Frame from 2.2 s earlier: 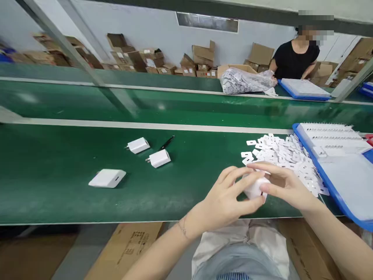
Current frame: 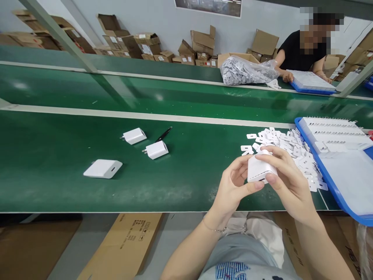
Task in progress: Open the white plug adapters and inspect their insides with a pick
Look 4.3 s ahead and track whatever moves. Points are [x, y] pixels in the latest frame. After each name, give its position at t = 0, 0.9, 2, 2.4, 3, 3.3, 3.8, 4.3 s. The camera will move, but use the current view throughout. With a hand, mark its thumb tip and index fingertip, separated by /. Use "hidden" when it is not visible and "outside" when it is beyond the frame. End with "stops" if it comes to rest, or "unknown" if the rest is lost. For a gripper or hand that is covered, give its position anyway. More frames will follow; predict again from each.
white plug adapter: [261, 169] [253, 163] [250, 170] [237, 170] [232, 169] [237, 170] [228, 167] [242, 169]
white adapter end cap: [262, 178] [255, 168] [255, 169] [244, 170] [228, 165] [245, 171] [248, 164] hidden
left hand: [269, 184]/[260, 161] [258, 170]/[252, 158] [257, 180]/[249, 156] [235, 177]/[236, 162] [243, 176]/[236, 162] [234, 175]/[235, 161] [237, 174]/[225, 160] [243, 181]/[234, 160]
right hand: [265, 174]/[255, 160] [259, 163]/[248, 155] [256, 159]/[245, 155] [240, 174]/[238, 163] [245, 171]/[239, 162] [244, 177]/[242, 162] [248, 168]/[245, 167] [244, 177]/[239, 161]

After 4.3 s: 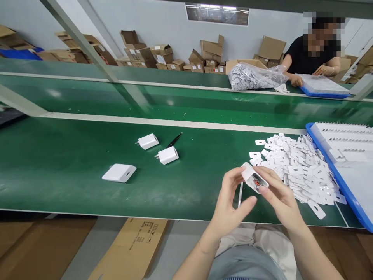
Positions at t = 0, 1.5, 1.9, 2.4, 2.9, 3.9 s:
white plug adapter: [254, 179] [259, 184] [248, 183] [246, 185] [246, 189] [265, 187]
white adapter end cap: hidden hidden hidden [271, 169] [252, 188] hidden
left hand: [255, 192]/[246, 169] [258, 191]/[254, 172] [250, 190]/[243, 180] [249, 189]/[243, 180] [252, 192]/[249, 176] [270, 206]/[256, 170]
right hand: [257, 187]/[250, 170] [267, 184]/[256, 174] [261, 180]/[256, 177] [272, 171]/[268, 164] [260, 193]/[245, 182] [273, 205]/[259, 189]

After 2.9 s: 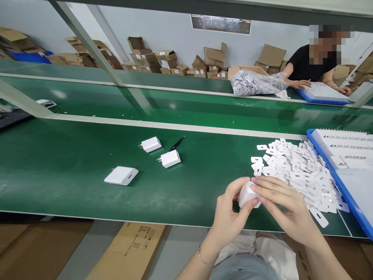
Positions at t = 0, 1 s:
white plug adapter: [249, 195] [269, 194]
left hand: [255, 199]/[252, 182] [274, 214]/[259, 177]
right hand: [263, 200]/[249, 189] [277, 213]/[263, 196]

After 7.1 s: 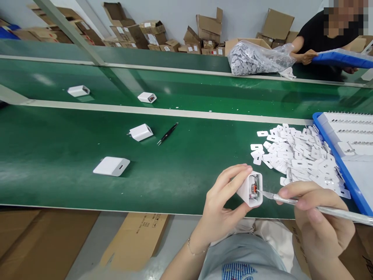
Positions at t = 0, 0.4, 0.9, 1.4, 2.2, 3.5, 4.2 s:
white plug adapter: [251, 189] [253, 190] [252, 189] [254, 193] [252, 194] [247, 193] [240, 192]
silver metal pick: [318, 208] [320, 208] [325, 191] [326, 190] [316, 178] [321, 213] [316, 214]
left hand: [254, 198]/[255, 169] [256, 198]/[258, 171] [251, 195]/[261, 176] [257, 200]/[262, 176] [259, 205]/[262, 179] [245, 199]/[251, 196] [241, 198]/[241, 197]
right hand: [306, 207]/[298, 208] [300, 207]/[290, 210] [301, 193]/[288, 201] [304, 193]/[293, 201] [284, 185]/[281, 200] [309, 217]/[293, 224] [309, 212]/[297, 220]

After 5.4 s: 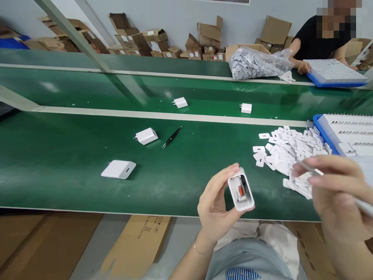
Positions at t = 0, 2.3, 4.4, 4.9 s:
white plug adapter: [241, 191] [256, 220] [230, 211] [188, 158]
silver metal pick: [338, 191] [314, 231] hidden [282, 111]
left hand: [253, 201]/[233, 174] [250, 239]/[262, 206] [225, 238]/[237, 204] [190, 165]/[197, 156]
right hand: [338, 189]/[322, 181] [302, 236]/[300, 227] unknown

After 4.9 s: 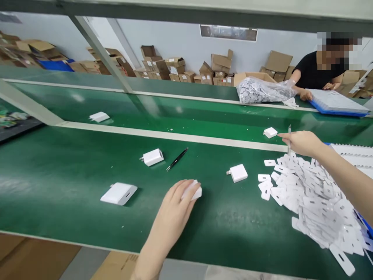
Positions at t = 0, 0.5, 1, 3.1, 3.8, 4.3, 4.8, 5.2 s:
white plug adapter: [193, 191] [176, 192] stops
white plug adapter: [238, 173] [238, 173] [233, 179] [156, 206] outside outside [183, 224] [214, 228]
white plug adapter: [270, 133] [271, 133] [248, 200] stops
silver metal pick: [289, 141] [276, 131] [254, 198] hidden outside outside [241, 254] outside
left hand: [194, 197]/[202, 187] [207, 186]/[208, 167] [234, 187]/[232, 171] [165, 211]/[165, 196] [241, 279]/outside [246, 277]/[240, 279] [203, 228]/[175, 216] [222, 237]/[209, 214]
right hand: [285, 141]/[279, 138] [269, 138]/[268, 134] [250, 204]/[247, 193] unknown

